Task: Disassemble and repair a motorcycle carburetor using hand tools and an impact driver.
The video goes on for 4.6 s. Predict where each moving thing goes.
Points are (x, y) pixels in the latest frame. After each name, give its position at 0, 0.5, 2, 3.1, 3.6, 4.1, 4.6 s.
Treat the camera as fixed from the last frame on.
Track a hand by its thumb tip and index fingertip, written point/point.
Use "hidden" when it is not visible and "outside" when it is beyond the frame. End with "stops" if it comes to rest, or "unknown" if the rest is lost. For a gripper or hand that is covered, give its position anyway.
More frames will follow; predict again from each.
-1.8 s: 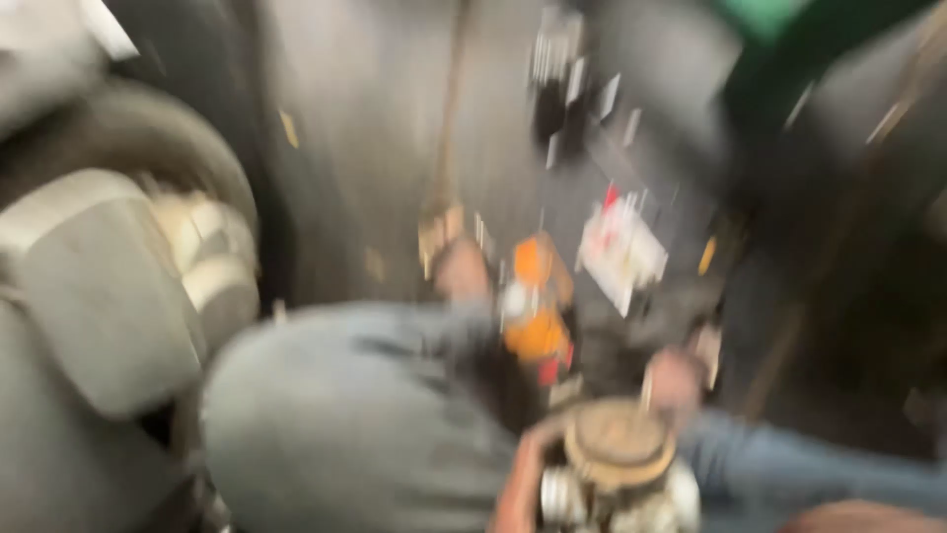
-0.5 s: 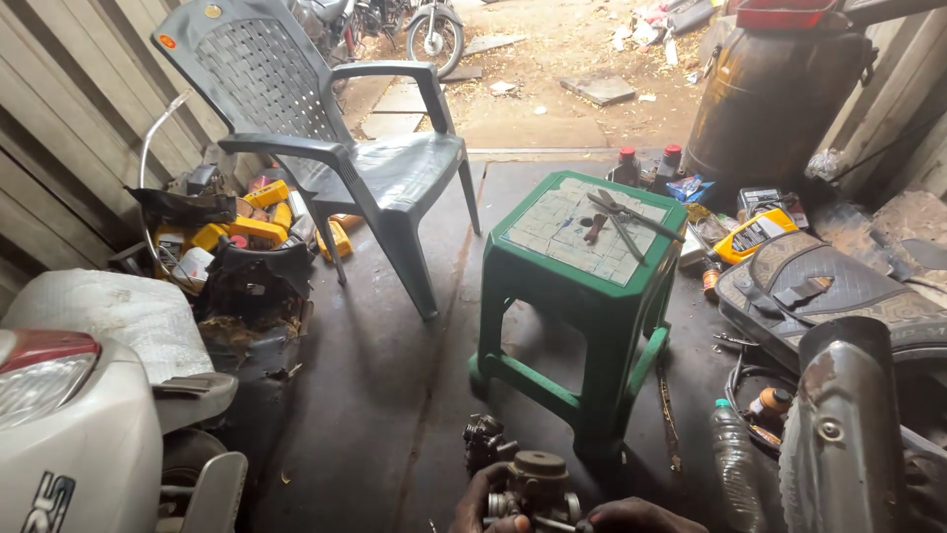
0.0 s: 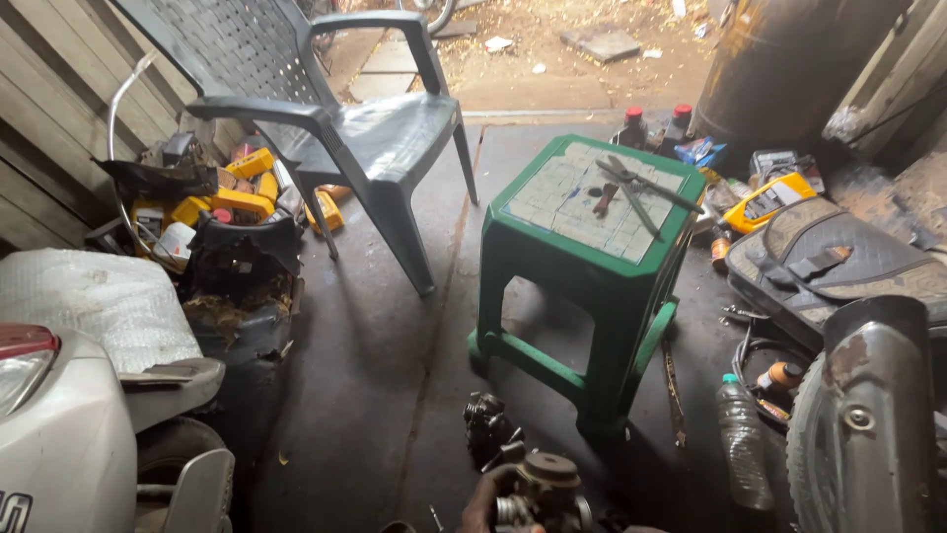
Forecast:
metal carburetor with round brown cap: (543, 500) (556, 512) (574, 521) (529, 487) (540, 496) (507, 493) (553, 516)
left hand: (537, 515)/(516, 460) (533, 523)/(531, 475) outside/(535, 466) (492, 484)/(493, 461) (508, 502)/(515, 477) (469, 495)/(478, 466) outside/(509, 476)

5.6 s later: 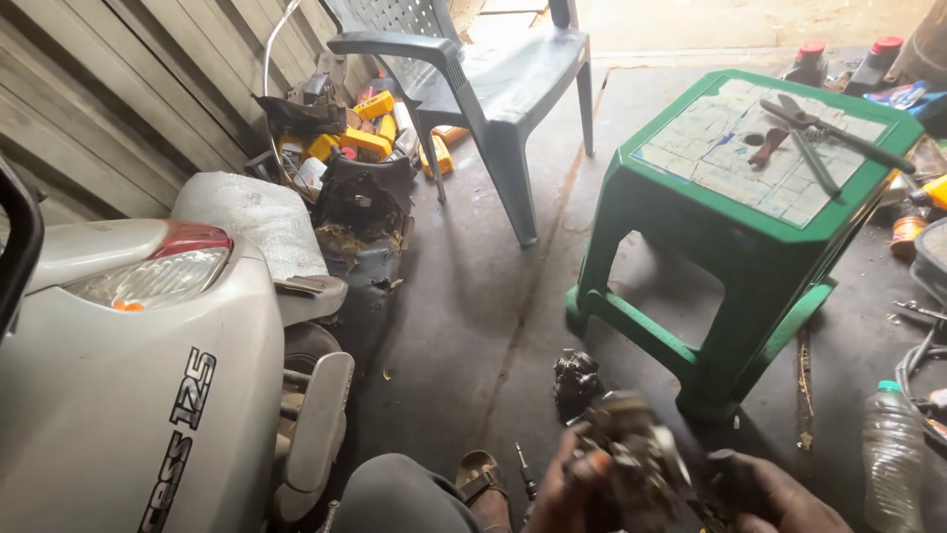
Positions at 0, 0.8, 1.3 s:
metal carburetor with round brown cap: (627, 459) (617, 429) (621, 422)
left hand: (592, 456)/(609, 420) (640, 461)/(598, 401) (654, 461)/(599, 397)
right hand: (737, 514)/(719, 454) outside/(644, 523) outside/(653, 527)

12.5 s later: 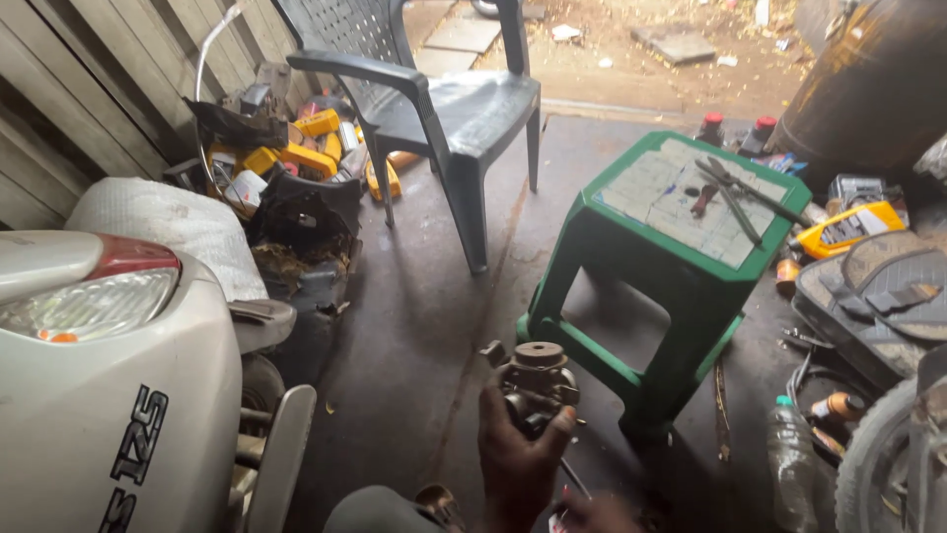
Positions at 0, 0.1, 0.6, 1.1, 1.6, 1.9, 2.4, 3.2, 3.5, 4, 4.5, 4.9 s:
metal carburetor with round brown cap: (539, 385) (561, 393) (637, 442) (638, 437) (631, 440) (631, 442) (635, 447) (693, 498) (649, 461) (631, 473) (616, 476) (600, 473)
small brass and black carburetor valve housing: hidden hidden hidden (627, 496) (626, 497) (628, 500) hidden hidden (637, 515) outside outside (672, 526)
left hand: (567, 412)/(516, 362) (585, 423)/(532, 369) (648, 492)/(595, 417) (649, 502)/(597, 416) (652, 503)/(597, 417) (650, 506)/(599, 418) (650, 509)/(598, 420) (635, 494)/(585, 432) (599, 479)/(579, 434) (613, 480)/(603, 443) (601, 459)/(600, 441) (568, 441)/(581, 436)

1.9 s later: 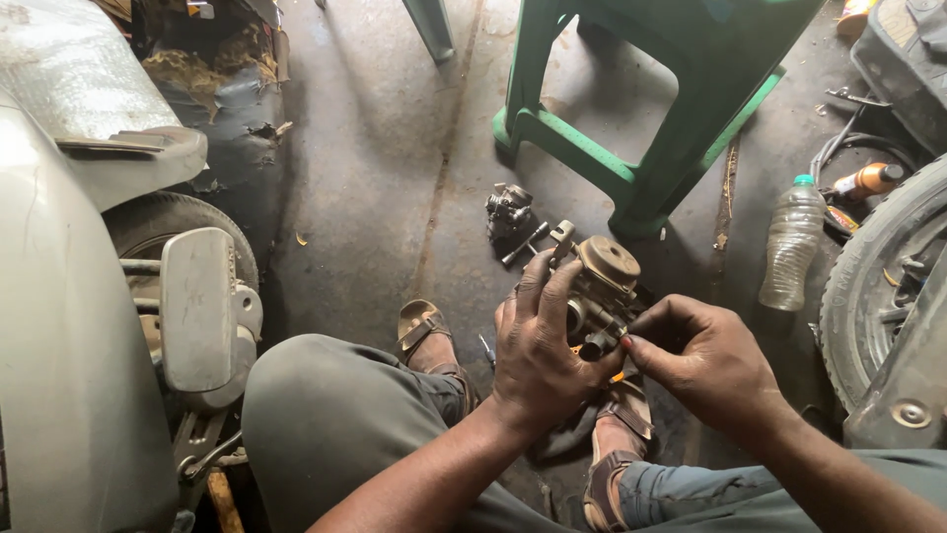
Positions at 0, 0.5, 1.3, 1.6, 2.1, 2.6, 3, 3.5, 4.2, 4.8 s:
metal carburetor with round brown cap: (599, 289) (601, 298) (662, 495) (610, 326) (596, 327) (578, 329) (555, 331) (550, 333) (560, 332) (564, 354)
small brass and black carburetor valve housing: (598, 345) hidden hidden (606, 362) (622, 387) (624, 380) (647, 368) (664, 353) (698, 342) (723, 344)
left hand: (624, 349)/(567, 259) (624, 351)/(566, 260) (604, 343)/(551, 274) (559, 331)/(541, 279) (577, 332)/(571, 286) (564, 308)/(567, 286) (525, 289)/(544, 282) (506, 285)/(534, 283) (507, 284)/(533, 283) (512, 286)/(558, 287)
right hand: (628, 344)/(629, 342) (627, 350)/(636, 346) (582, 375)/(595, 309) (612, 381)/(628, 319) (598, 410)/(636, 340) (603, 412)/(631, 345) (626, 408)/(650, 339) (698, 371)/(651, 329) (754, 332)/(656, 328) (791, 346)/(676, 328)

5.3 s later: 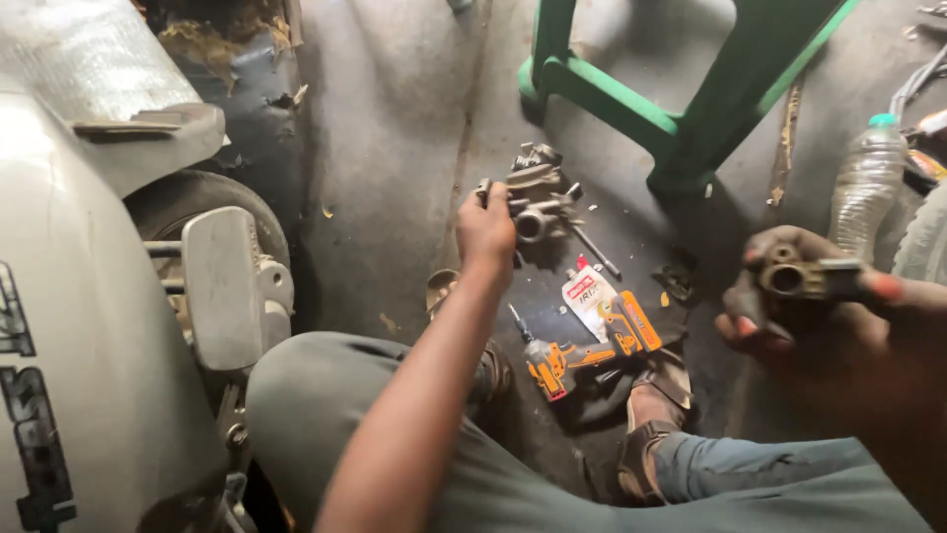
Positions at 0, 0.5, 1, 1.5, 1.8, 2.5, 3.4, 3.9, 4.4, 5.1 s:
metal carburetor with round brown cap: (536, 212) (569, 244) (504, 261) stops
small brass and black carburetor valve housing: (803, 278) (731, 284) (694, 282) (697, 257) (615, 240) (557, 243) (627, 293) (626, 348) (617, 372) (632, 384)
flat screwdriver with dark handle: hidden hidden hidden hidden hidden hidden hidden (823, 285) (791, 368) (754, 433)
left hand: (498, 189)/(508, 198) (534, 247)/(535, 245) (530, 221)/(517, 223) (702, 255)/(687, 252) (621, 238)/(609, 236) (578, 256)/(567, 234) (651, 317)/(630, 284) (605, 300)/(647, 340) (600, 309)/(651, 359) (622, 331)/(652, 394)
right hand: (875, 294)/(752, 273) (762, 280)/(699, 275) (714, 280)/(678, 283) (712, 277)/(681, 266) (682, 293)/(675, 290) (650, 342)/(658, 337) (596, 402)/(587, 384) (865, 279)/(825, 243) (759, 386)/(796, 342) (704, 414)/(715, 395)

